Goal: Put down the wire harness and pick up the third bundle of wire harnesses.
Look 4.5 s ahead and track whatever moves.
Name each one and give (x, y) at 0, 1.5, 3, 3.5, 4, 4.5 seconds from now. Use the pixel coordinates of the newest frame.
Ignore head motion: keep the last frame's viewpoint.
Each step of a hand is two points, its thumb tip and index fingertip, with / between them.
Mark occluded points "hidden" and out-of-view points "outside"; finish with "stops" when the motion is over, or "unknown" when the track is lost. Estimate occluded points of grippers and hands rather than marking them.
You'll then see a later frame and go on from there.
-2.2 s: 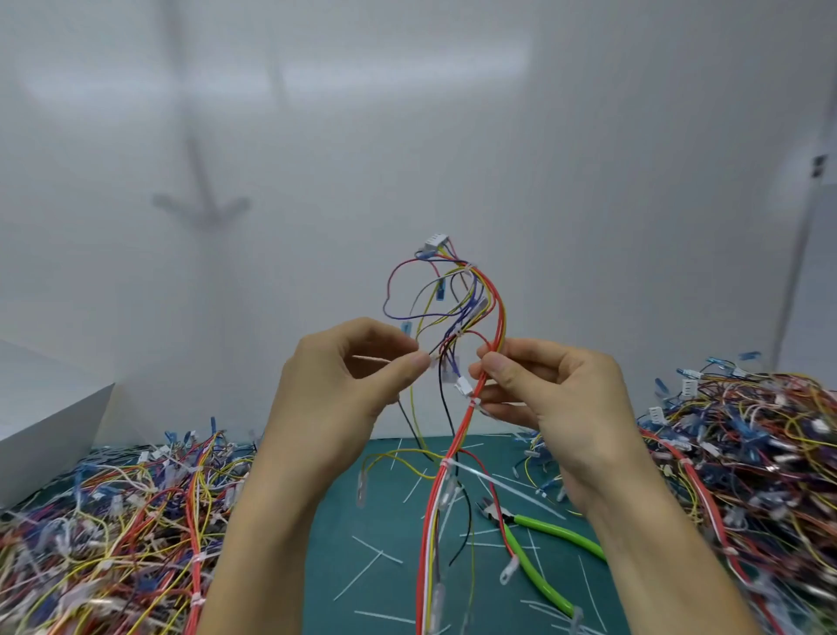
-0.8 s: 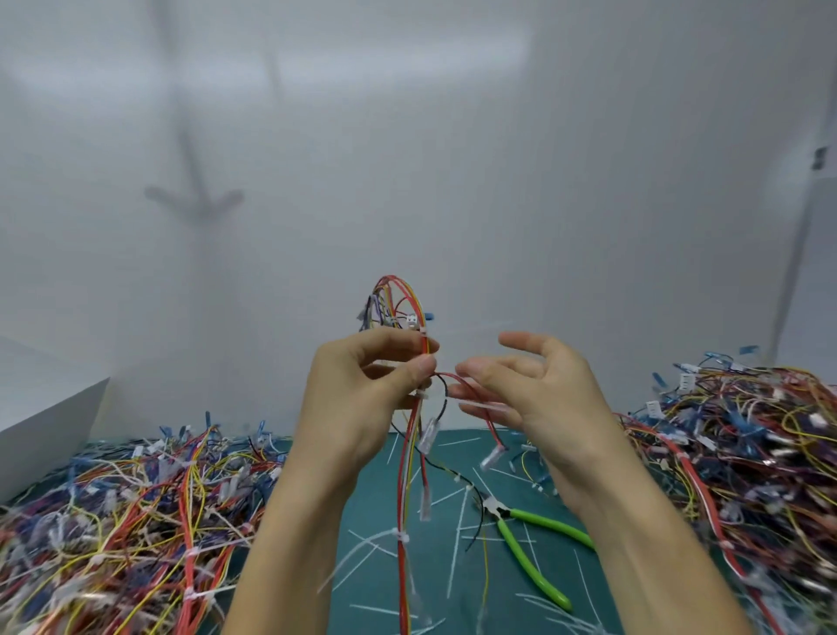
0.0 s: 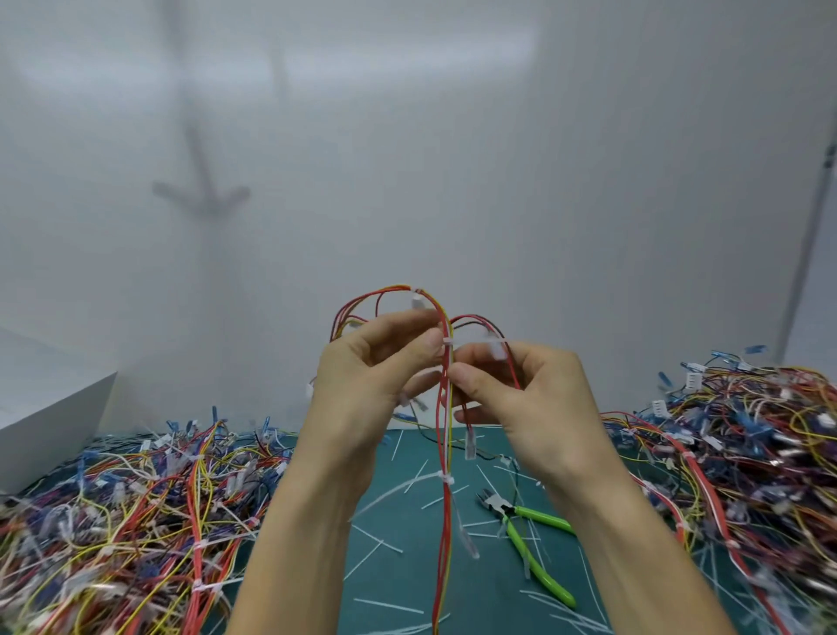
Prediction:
multicolored wire harness: (446, 373) (446, 396) (432, 379) (475, 394) (456, 396) (403, 417)
left hand: (437, 336)/(441, 316) (452, 373)/(452, 365) (381, 334)/(394, 318) (468, 421)/(499, 400) (386, 370)/(417, 362) (398, 333)/(415, 328)
right hand: (452, 369)/(447, 371) (453, 394)/(457, 348) (472, 451)/(451, 435) (501, 320)/(464, 339) (448, 412)/(433, 393) (457, 448)/(426, 445)

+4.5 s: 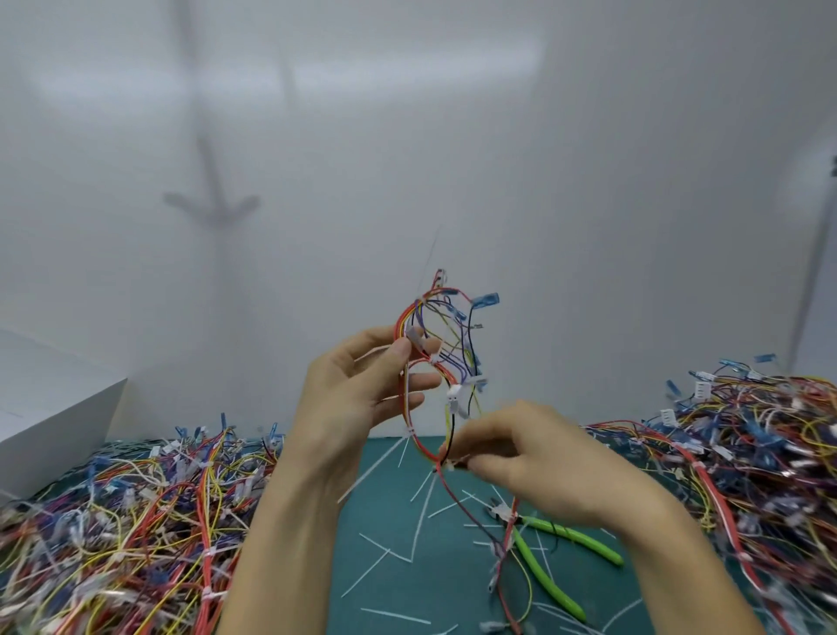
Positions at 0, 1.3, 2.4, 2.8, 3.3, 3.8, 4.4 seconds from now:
multicolored wire harness: (412, 426) (390, 370) (547, 407) (539, 402) (540, 404) (543, 403) (547, 404)
left hand: (407, 342)/(423, 337) (388, 324)/(383, 288) (455, 389)/(467, 410) (425, 378)/(437, 367) (414, 389)/(422, 402) (413, 387)/(417, 401) (425, 401)/(419, 421)
right hand: (466, 457)/(435, 454) (451, 460)/(453, 425) (547, 322)/(526, 314) (548, 325)/(542, 316) (550, 324)/(543, 311) (548, 325)/(541, 311) (548, 330)/(540, 321)

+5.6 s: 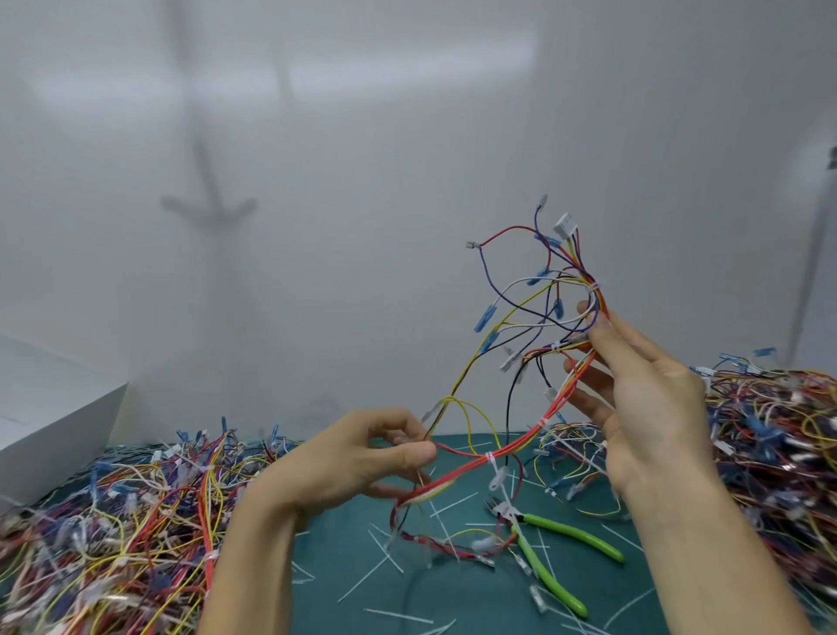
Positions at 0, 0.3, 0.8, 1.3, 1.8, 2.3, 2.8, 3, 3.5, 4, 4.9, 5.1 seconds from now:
multicolored wire harness: (565, 390) (568, 384) (590, 386) (602, 387) (611, 389) (586, 392) (573, 394) (562, 398) (463, 403) (445, 392) (428, 336) (419, 372)
left hand: (440, 454)/(429, 458) (400, 389)/(396, 396) (383, 365)/(382, 379) (362, 382)/(360, 393) (343, 376)/(348, 387) (374, 483)/(404, 471) (496, 481)/(499, 481) (514, 497)/(522, 476) (461, 403)/(470, 378) (429, 350)/(424, 325) (368, 321)/(357, 310) (373, 330)/(359, 304)
right hand: (594, 317)/(585, 310) (601, 314)/(594, 305) (609, 315)/(608, 302) (615, 307)/(618, 291) (629, 302)/(633, 286) (608, 309)/(606, 296) (598, 317)/(593, 314) (588, 319)/(582, 313) (522, 345)/(513, 331) (444, 431)/(443, 418) (490, 368)/(484, 373) (481, 431)/(474, 415)

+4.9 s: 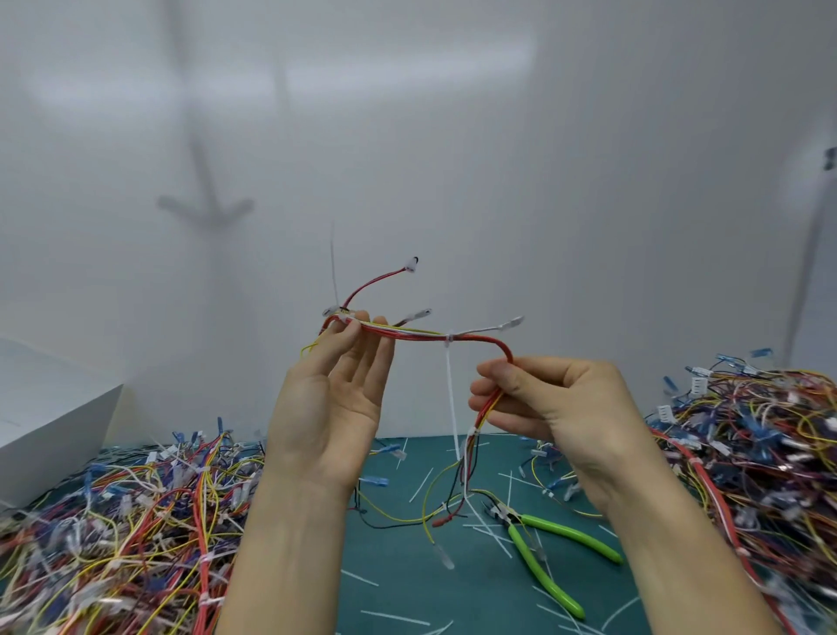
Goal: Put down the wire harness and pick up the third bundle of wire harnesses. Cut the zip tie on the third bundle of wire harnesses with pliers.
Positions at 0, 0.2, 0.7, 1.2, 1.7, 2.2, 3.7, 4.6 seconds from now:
multicolored wire harness: (425, 336) (416, 372) (481, 397) (518, 412) (412, 439) (404, 412) (412, 399) (432, 402)
green-handled cutting pliers: (534, 539) (534, 539) (534, 539) (534, 539) (534, 539) (534, 539) (516, 369) (464, 398)
left hand: (365, 322)/(354, 310) (369, 330)/(356, 305) (460, 429)/(485, 412) (450, 442)/(455, 414) (386, 341)/(404, 360) (376, 349)/(376, 328) (393, 345)/(394, 310) (416, 350)/(412, 310)
right hand: (487, 368)/(481, 374) (478, 432)/(471, 416) (510, 328)/(467, 366) (497, 367)/(490, 353) (441, 464)/(429, 453) (509, 387)/(503, 401) (481, 375)/(493, 382) (453, 375)/(458, 438)

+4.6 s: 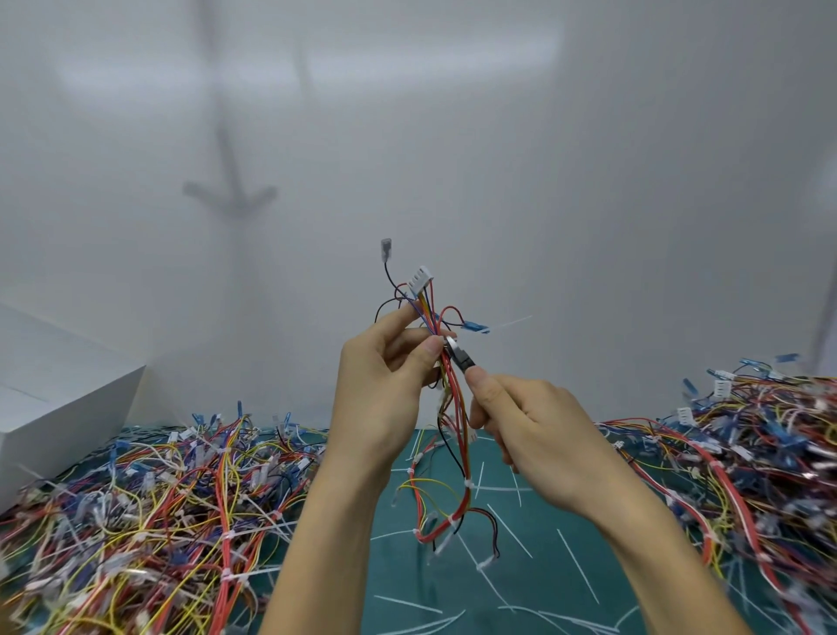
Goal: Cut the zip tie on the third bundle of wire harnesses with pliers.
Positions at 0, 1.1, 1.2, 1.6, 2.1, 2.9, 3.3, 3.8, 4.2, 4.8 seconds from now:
multicolored wire harness: (454, 393) (450, 384) (451, 384) (444, 382) (406, 383) (450, 394) (445, 408) (428, 401) stops
green-handled cutting pliers: (487, 390) (493, 400) (493, 399) (510, 398) (535, 363) (539, 356) (540, 359) (511, 391) (509, 398) (513, 400)
left hand: (439, 340)/(436, 301) (443, 340)/(444, 290) (443, 341)/(443, 292) (431, 334)/(428, 291) (389, 310)/(400, 286) (427, 305)/(441, 338) (471, 372)/(476, 343) (434, 343)/(424, 323) (436, 347)/(424, 322) (444, 351)/(433, 324)
right hand: (479, 366)/(479, 429) (473, 363)/(480, 444) (473, 364)/(481, 447) (490, 349)/(482, 430) (468, 383)/(492, 387) (466, 383)/(506, 381) (473, 369)/(500, 378) (470, 378)/(507, 412) (468, 388)/(517, 418) (471, 387)/(525, 418)

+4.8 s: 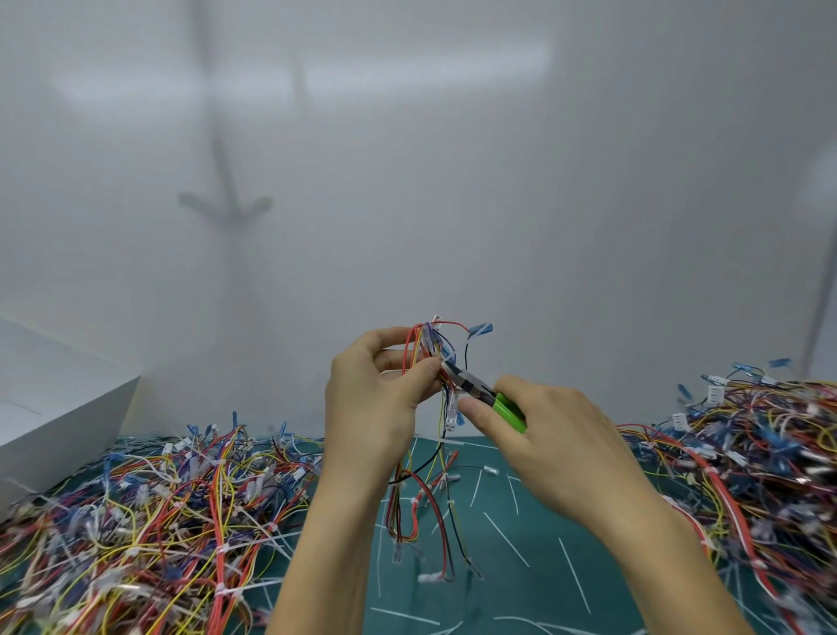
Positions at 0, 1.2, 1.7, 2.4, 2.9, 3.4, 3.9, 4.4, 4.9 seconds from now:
multicolored wire harness: (424, 412) (437, 398) (431, 398) stops
left hand: (438, 360)/(427, 334) (451, 359)/(443, 327) (447, 360)/(443, 324) (446, 361)/(438, 326) stops
right hand: (465, 398)/(519, 427) (471, 392)/(505, 454) (466, 389)/(489, 463) (466, 396)/(526, 445) (469, 400)/(533, 441) stops

